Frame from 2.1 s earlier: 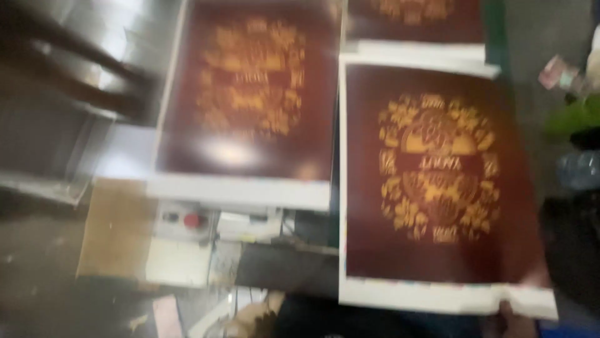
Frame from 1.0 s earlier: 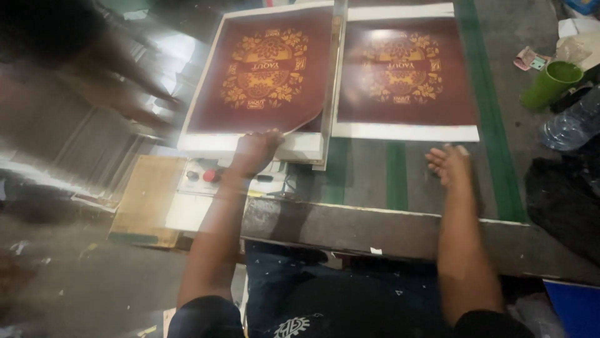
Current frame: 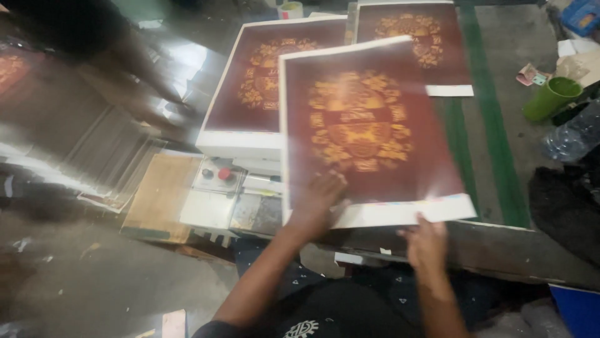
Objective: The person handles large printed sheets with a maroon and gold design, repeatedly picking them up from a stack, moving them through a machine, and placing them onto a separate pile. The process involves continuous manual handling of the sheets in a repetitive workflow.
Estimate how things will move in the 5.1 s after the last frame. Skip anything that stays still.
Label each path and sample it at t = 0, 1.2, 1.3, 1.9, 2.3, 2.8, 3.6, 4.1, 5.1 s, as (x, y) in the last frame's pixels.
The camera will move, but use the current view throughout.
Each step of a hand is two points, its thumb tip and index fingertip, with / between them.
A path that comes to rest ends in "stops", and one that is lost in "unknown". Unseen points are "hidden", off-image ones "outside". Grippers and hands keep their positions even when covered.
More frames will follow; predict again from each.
maroon and gold printed sheet: (359, 117) (406, 108) (400, 82) (400, 82) (400, 82) (400, 82) (400, 82) hidden hidden
maroon and gold printed sheet: (262, 70) (274, 79) (273, 77) (310, 103) (373, 116) (421, 151) (404, 109) (388, 50) (388, 50)
maroon and gold printed sheet: hidden hidden hidden (278, 73) (278, 73) (278, 73) (280, 71) (309, 96) (421, 159)
left hand: (346, 206)/(345, 187) (290, 161)/(277, 147) (290, 157)/(279, 141) (353, 209)/(353, 193) (305, 165)/(299, 154) (289, 161)/(283, 150) (278, 153)/(274, 152) (349, 218)/(350, 201) (205, 187)/(199, 188)
right hand: (418, 213)/(423, 200) (461, 169)/(455, 169) (461, 173)/(462, 172) (374, 204)/(372, 192) (454, 220)/(461, 211) (502, 267)/(510, 258) (472, 211)/(478, 209) (373, 219)/(370, 209) (517, 297)/(518, 294)

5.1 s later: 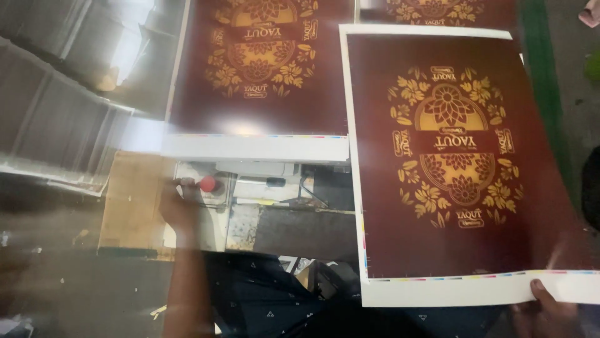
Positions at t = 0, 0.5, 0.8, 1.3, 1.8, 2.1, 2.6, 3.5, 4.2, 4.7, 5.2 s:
maroon and gold printed sheet: (450, 143) (457, 159) (446, 137) (432, 72) (459, 10) (459, 10) (459, 10) (459, 10) (459, 10) hidden hidden
maroon and gold printed sheet: (262, 33) (262, 33) (262, 33) (262, 33) (263, 33) (320, 69) (426, 108) (438, 106) (449, 25) stops
maroon and gold printed sheet: hidden hidden hidden hidden hidden (258, 38) (258, 38) (258, 38) (305, 40) (413, 86) (460, 146)
maroon and gold printed sheet: hidden hidden hidden hidden hidden hidden hidden hidden (192, 53) (192, 53) (268, 36)
left hand: (191, 180)/(185, 181) (187, 180)/(181, 180) (184, 182)/(180, 183) (277, 171)/(251, 137) (277, 140)/(273, 130) (351, 200)/(361, 175) (290, 175)/(268, 132) (272, 167)/(269, 150) (337, 179)/(344, 156) (296, 153)/(282, 115) (253, 128)/(255, 125)
right hand: (538, 281)/(539, 276) (540, 294)/(544, 289) (523, 270)/(521, 266) (495, 167)/(490, 162) (449, 200)/(448, 189) (387, 190)/(379, 176) (520, 246)/(525, 240) (508, 216)/(516, 205) (402, 186)/(399, 172) (504, 211)/(503, 206) (536, 270)/(534, 266)

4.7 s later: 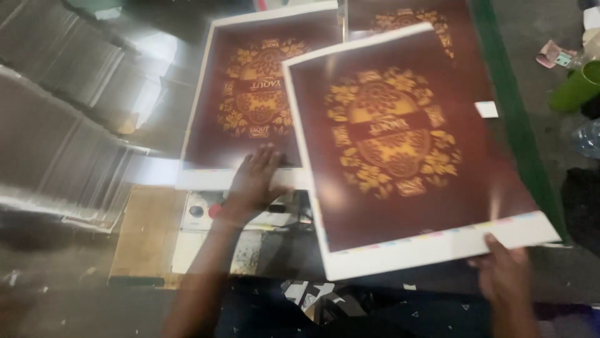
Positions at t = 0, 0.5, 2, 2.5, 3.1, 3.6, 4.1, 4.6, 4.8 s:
maroon and gold printed sheet: (389, 127) (438, 178) (429, 79) (429, 79) (429, 79) hidden hidden hidden hidden
maroon and gold printed sheet: (261, 86) (262, 91) (370, 133) (438, 175) (428, 166) (435, 86) stops
maroon and gold printed sheet: hidden hidden (249, 86) (264, 91) (275, 114) (282, 122) (319, 141) (424, 163) (438, 177)
maroon and gold printed sheet: hidden hidden hidden hidden hidden (279, 66) (279, 66) (279, 66) (291, 98)
left hand: (290, 188)/(276, 156) (251, 167)/(252, 165) (294, 189)/(290, 175) (261, 182)/(258, 175) (282, 209)/(282, 195) (299, 218)/(299, 206) (355, 247)/(350, 231) (287, 199)/(279, 164) (274, 187)/(266, 173)
right hand: (487, 236)/(487, 232) (531, 296)/(529, 293) (471, 234)/(474, 225) (541, 302)/(541, 302) (499, 277)/(504, 267) (464, 248)/(468, 238) (420, 231)/(416, 222) (528, 281)/(528, 280) (536, 296)/(536, 296)

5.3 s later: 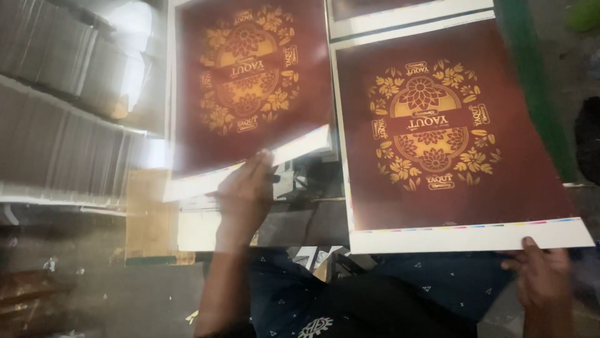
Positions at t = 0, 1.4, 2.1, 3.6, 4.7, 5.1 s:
maroon and gold printed sheet: (427, 122) (455, 10) (455, 10) hidden hidden hidden
maroon and gold printed sheet: (248, 68) (365, 87) (435, 123) (414, 17) (414, 17) hidden
maroon and gold printed sheet: hidden (225, 43) (234, 37) (313, 93) (425, 124) (415, 90)
maroon and gold printed sheet: hidden hidden hidden (211, 15) (238, 56) (246, 73)
left hand: (266, 167)/(267, 154) (284, 146)/(279, 137) (250, 134)/(250, 124) (336, 193)/(335, 181) (268, 157)/(265, 145) (283, 166)/(282, 154)
right hand: (524, 236)/(526, 226) (468, 190)/(468, 183) (529, 238)/(532, 229) (420, 184)/(415, 177) (530, 236)/(532, 228) (505, 186)/(509, 177)

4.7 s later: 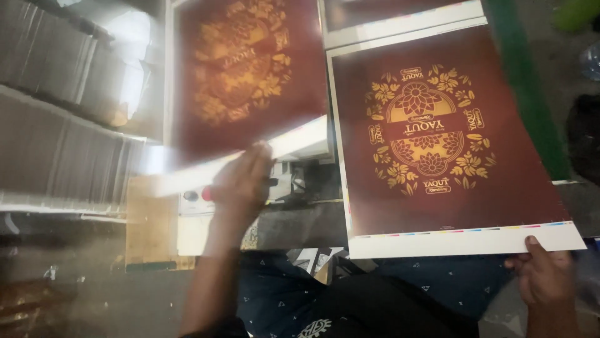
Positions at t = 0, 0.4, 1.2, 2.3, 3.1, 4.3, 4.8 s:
maroon and gold printed sheet: (424, 125) (413, 92) (413, 21) (413, 21) hidden hidden hidden
maroon and gold printed sheet: (239, 58) (247, 75) (305, 98) (432, 126) (409, 6) stops
maroon and gold printed sheet: hidden hidden (212, 19) (247, 56) (262, 77) (429, 129) (437, 130)
maroon and gold printed sheet: hidden hidden hidden hidden outside outside (249, 59)
left hand: (268, 158)/(265, 146) (283, 167)/(282, 155) (361, 203)/(356, 185) (264, 157)/(268, 147) (291, 176)/(291, 164) (287, 157)/(281, 143) (267, 154)/(267, 145)
right hand: (529, 236)/(531, 228) (504, 187)/(508, 178) (413, 186)/(407, 180) (528, 241)/(530, 232) (474, 198)/(475, 187) (540, 237)/(543, 229) (537, 245)/(535, 242)

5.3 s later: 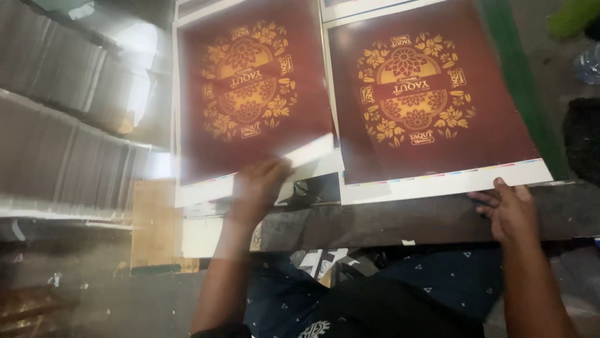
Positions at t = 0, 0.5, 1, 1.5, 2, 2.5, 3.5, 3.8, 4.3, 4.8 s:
maroon and gold printed sheet: (410, 89) (442, 45) (442, 45) (442, 45) hidden hidden hidden hidden hidden hidden
maroon and gold printed sheet: (246, 83) (286, 87) (364, 101) (436, 126) (412, 132) (376, 7) stops
maroon and gold printed sheet: hidden (195, 110) (195, 110) (241, 84) (242, 102) (246, 120) (420, 105) (444, 138) (423, 121) (418, 89)
maroon and gold printed sheet: hidden hidden hidden hidden hidden (198, 70) (198, 70) (198, 70) (205, 102) (206, 109)
left hand: (283, 171)/(284, 164) (357, 197)/(354, 190) (307, 191)/(304, 176) (266, 163)/(267, 149) (265, 169)/(267, 159) (288, 198)/(290, 180) (306, 161)/(275, 125) (294, 150)/(278, 128) (284, 151)/(277, 135) (286, 154)/(278, 141)
right hand: (498, 183)/(498, 175) (396, 204)/(389, 189) (483, 194)/(485, 181) (562, 232)/(566, 219) (524, 216)/(527, 203) (488, 182)/(490, 171) (536, 224)/(540, 219) (558, 241)/(571, 229) (529, 209)/(535, 197) (509, 158)/(513, 151)

